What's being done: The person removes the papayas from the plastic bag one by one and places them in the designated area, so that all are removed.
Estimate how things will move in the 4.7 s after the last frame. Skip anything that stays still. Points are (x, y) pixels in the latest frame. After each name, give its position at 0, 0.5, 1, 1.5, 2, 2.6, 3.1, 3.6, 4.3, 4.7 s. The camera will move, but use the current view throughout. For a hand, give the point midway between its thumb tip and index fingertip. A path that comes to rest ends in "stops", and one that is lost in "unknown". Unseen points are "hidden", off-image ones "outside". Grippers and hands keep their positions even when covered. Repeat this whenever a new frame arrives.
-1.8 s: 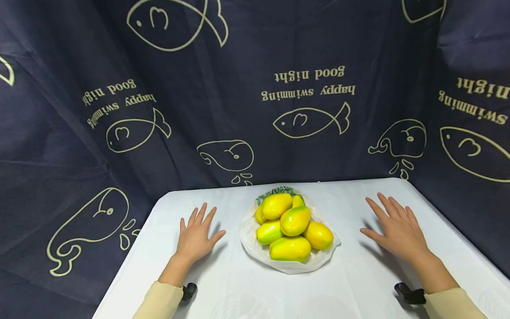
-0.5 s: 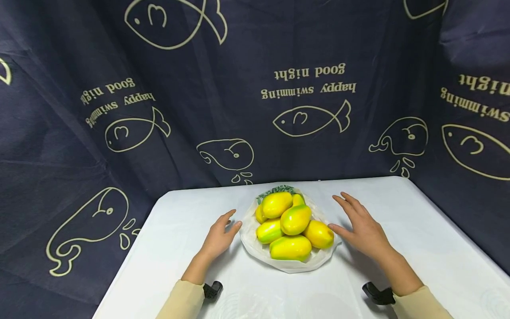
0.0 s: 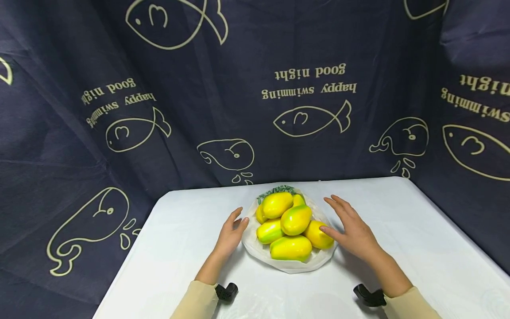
yellow papaya with green tip: (296, 220) (296, 220) (296, 220) (296, 220) (295, 220) (295, 221) (297, 219) (307, 212) (330, 206) (337, 209)
right hand: (324, 214) (316, 215) (304, 217) (295, 218) (291, 218) (291, 219) (294, 216) (306, 210) (330, 204) (336, 207)

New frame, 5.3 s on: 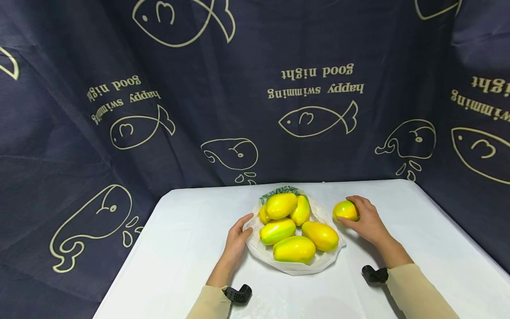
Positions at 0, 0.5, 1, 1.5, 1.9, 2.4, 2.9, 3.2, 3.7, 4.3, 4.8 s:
right hand: (345, 210) (344, 210) (347, 209) (358, 209) (357, 209) (354, 209) (352, 209) (354, 209) (351, 204) (324, 194) (302, 197)

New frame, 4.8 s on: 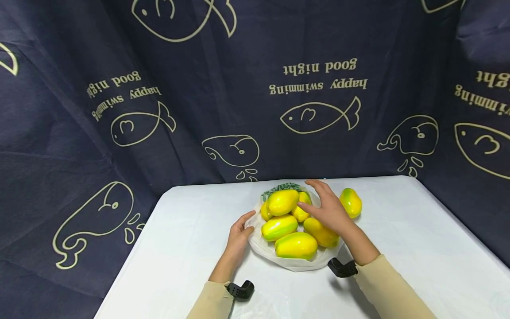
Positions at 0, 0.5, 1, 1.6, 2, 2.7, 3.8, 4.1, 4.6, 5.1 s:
yellow papaya: (283, 202) (283, 202) (282, 202) (281, 203) (280, 202) (279, 203) (297, 200) (305, 199) (318, 198) (335, 198)
right hand: (304, 193) (291, 196) (284, 200) (283, 200) (283, 200) (281, 200) (296, 199) (305, 198) (320, 197) (337, 197)

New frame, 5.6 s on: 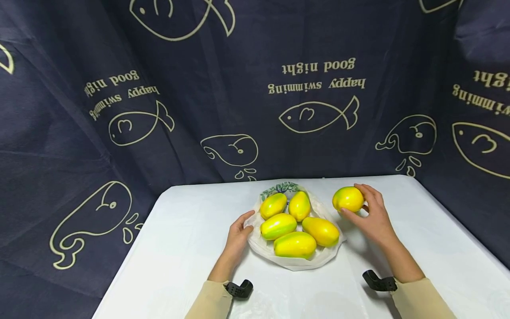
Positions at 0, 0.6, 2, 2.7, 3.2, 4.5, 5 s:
yellow papaya: (348, 199) (364, 203) (373, 216) (370, 209) stops
right hand: (351, 198) (367, 200) (375, 211) (377, 210) (377, 207) (360, 205) (341, 214)

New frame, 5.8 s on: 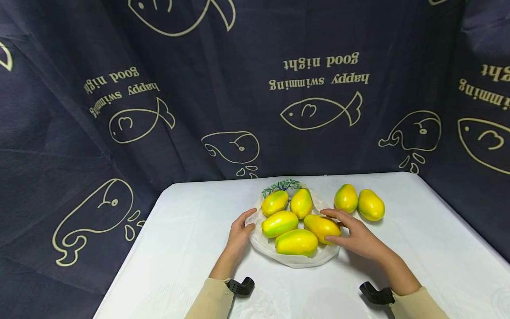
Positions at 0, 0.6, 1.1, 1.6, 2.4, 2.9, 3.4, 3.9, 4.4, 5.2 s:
golden yellow papaya: (323, 229) (323, 229) (322, 229) (323, 229) (331, 219) (340, 213) (352, 208) (366, 204) (382, 199) (397, 197)
right hand: (324, 225) (323, 231) (324, 231) (324, 230) (333, 220) (344, 214) (357, 210) (370, 206) (387, 201) (402, 197)

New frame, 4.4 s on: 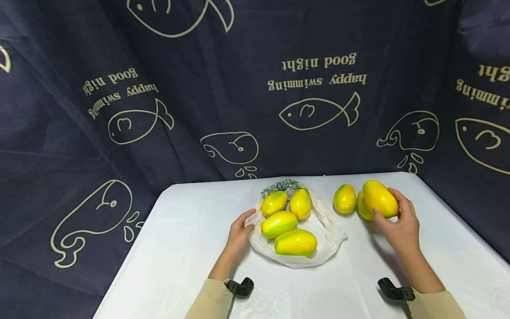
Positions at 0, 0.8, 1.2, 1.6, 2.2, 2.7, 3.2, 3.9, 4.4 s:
golden yellow papaya: (380, 198) (395, 197) (398, 202) (399, 205) (395, 207) (394, 207) (394, 207) (389, 207) (389, 207)
right hand: (385, 201) (401, 197) (405, 202) (406, 205) (403, 207) (401, 206) (401, 205) (390, 199) (374, 198)

